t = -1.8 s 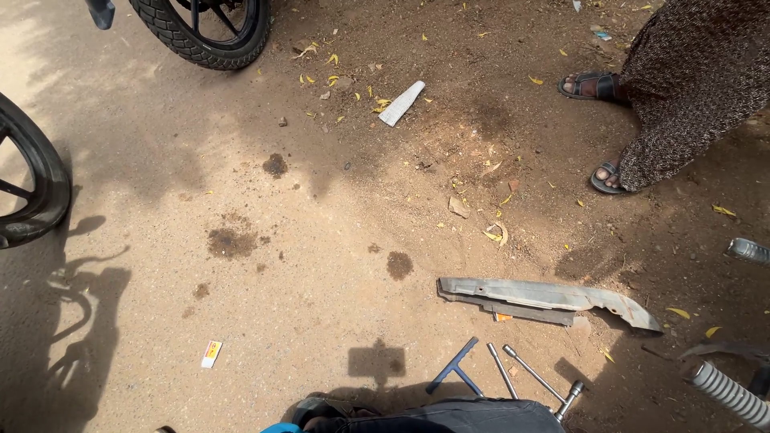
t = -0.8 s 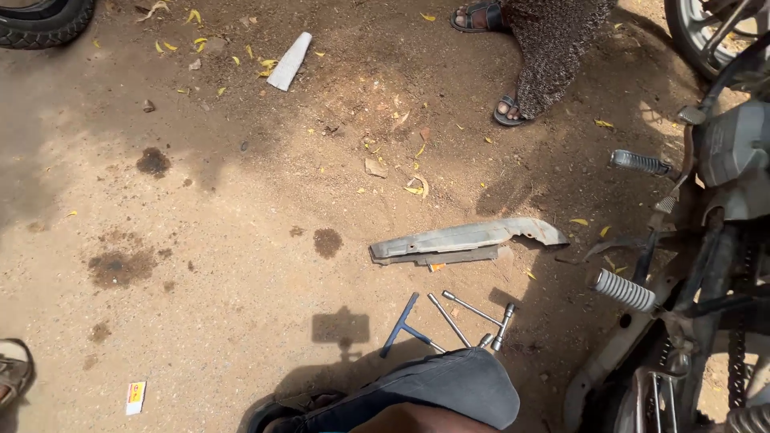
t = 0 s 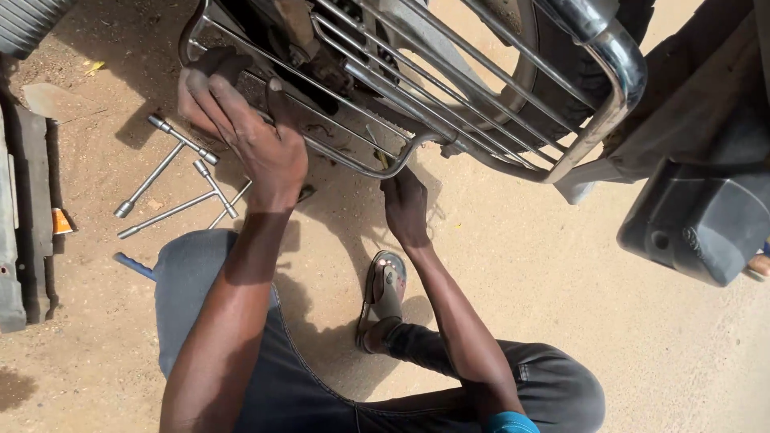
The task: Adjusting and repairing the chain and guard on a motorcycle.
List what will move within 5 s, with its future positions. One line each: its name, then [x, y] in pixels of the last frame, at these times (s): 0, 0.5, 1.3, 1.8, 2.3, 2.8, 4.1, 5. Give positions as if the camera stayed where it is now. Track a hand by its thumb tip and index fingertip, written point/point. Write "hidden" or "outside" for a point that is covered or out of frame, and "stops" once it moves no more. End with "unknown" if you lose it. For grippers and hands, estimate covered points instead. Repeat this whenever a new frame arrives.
yellow-handled screwdriver: [381, 159] [418, 200] [410, 186] [401, 191] [424, 163] [407, 188] [415, 171] [412, 168]
left hand: [259, 83]/[228, 67] [240, 108]/[236, 77] [245, 100]/[250, 86] [242, 105]/[246, 80] [242, 103]/[250, 78] [243, 103]/[251, 96] [249, 97]/[254, 95] [245, 94]/[252, 85]
right hand: [386, 174]/[386, 159] [372, 150]/[371, 131] [358, 127]/[359, 103] [359, 132]/[365, 108] [363, 143]/[372, 119] [359, 132]/[361, 111] [365, 135]/[366, 109] [358, 126]/[361, 102]

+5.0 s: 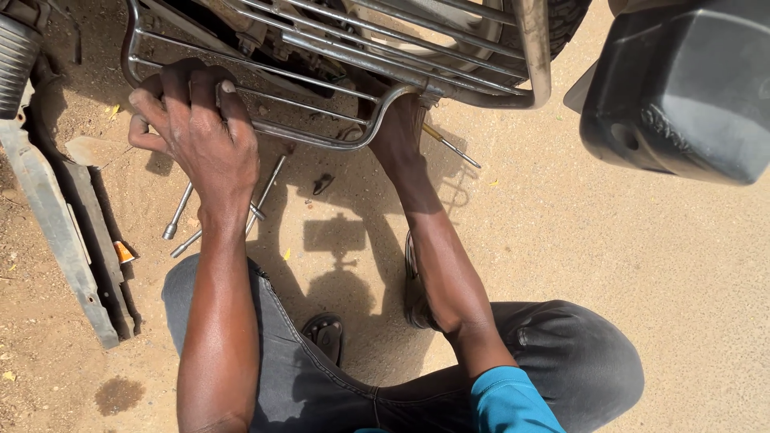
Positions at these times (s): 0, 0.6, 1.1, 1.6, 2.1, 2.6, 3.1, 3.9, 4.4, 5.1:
yellow-handled screwdriver: [433, 133] [365, 175] [404, 158] [399, 164] [349, 125] [308, 187] [298, 206] stops
left hand: [220, 99]/[228, 88] [218, 95]/[223, 85] [223, 100]/[219, 80] [230, 105]/[229, 85] [241, 122]/[222, 107] [296, 141]/[281, 137] [287, 146]/[282, 150] [283, 139]/[281, 149] [289, 137]/[283, 145] [283, 136]/[281, 142]
right hand: [363, 100]/[357, 73] [330, 102]/[328, 83] [346, 103]/[348, 79] [338, 95]/[338, 72] [335, 110]/[347, 88] [332, 128]/[333, 116] [330, 66]/[335, 40] [339, 54]/[333, 35] [325, 50]/[316, 22] [330, 48]/[317, 22]

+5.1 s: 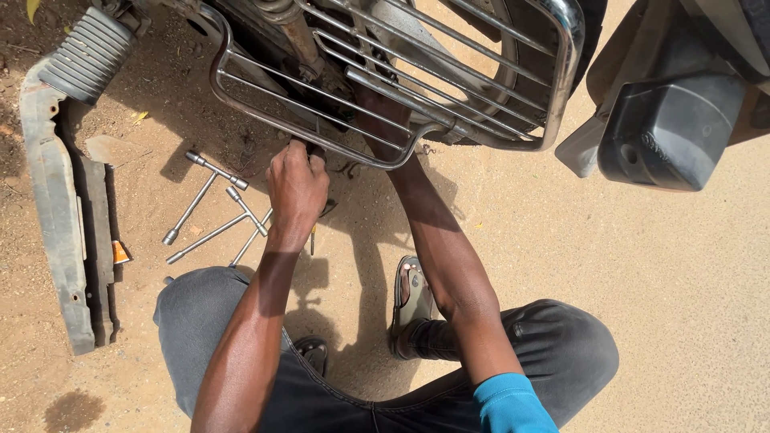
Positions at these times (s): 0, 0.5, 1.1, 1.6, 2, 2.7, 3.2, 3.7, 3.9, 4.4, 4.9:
yellow-handled screwdriver: [314, 225] [312, 226] [313, 227] [313, 230] [312, 235] [312, 242] hidden hidden hidden hidden hidden
left hand: [315, 160]/[311, 165] [316, 158]/[311, 155] [319, 164]/[316, 168] [326, 171]/[320, 171] [323, 164]/[318, 167] [328, 172]/[323, 171] [323, 167]/[319, 165] [315, 158]/[317, 164] [312, 158]/[312, 165] [318, 165]/[315, 166] [318, 166]/[314, 169]
right hand: [364, 92]/[359, 70] [364, 93]/[369, 76] [360, 100]/[364, 80] [361, 101]/[357, 77] [366, 99]/[365, 84] [356, 89]/[366, 90] [361, 89]/[359, 91] [362, 81]/[353, 92] [361, 86]/[355, 96] stops

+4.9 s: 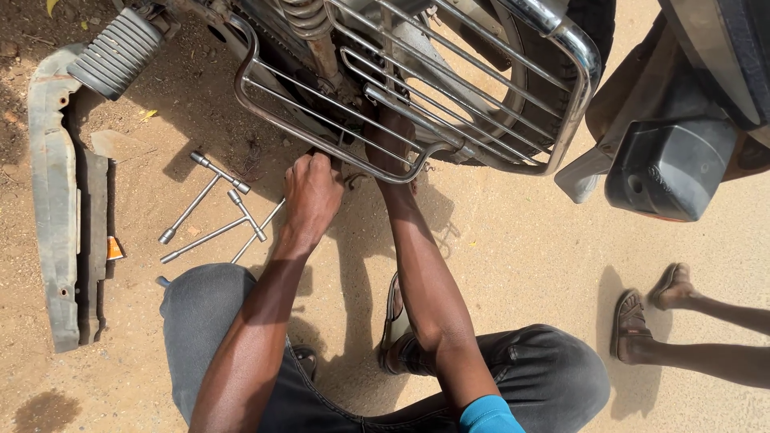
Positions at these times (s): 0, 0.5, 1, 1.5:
yellow-handled screwdriver: hidden [337, 222] [417, 204] [487, 232]
left hand: [330, 174]/[326, 177] [332, 167]/[330, 167] [364, 144]/[351, 134] [420, 205]/[419, 185]
right hand: [368, 105]/[376, 110] [344, 179]/[338, 179] [408, 196]/[410, 192] [495, 231]/[498, 229]

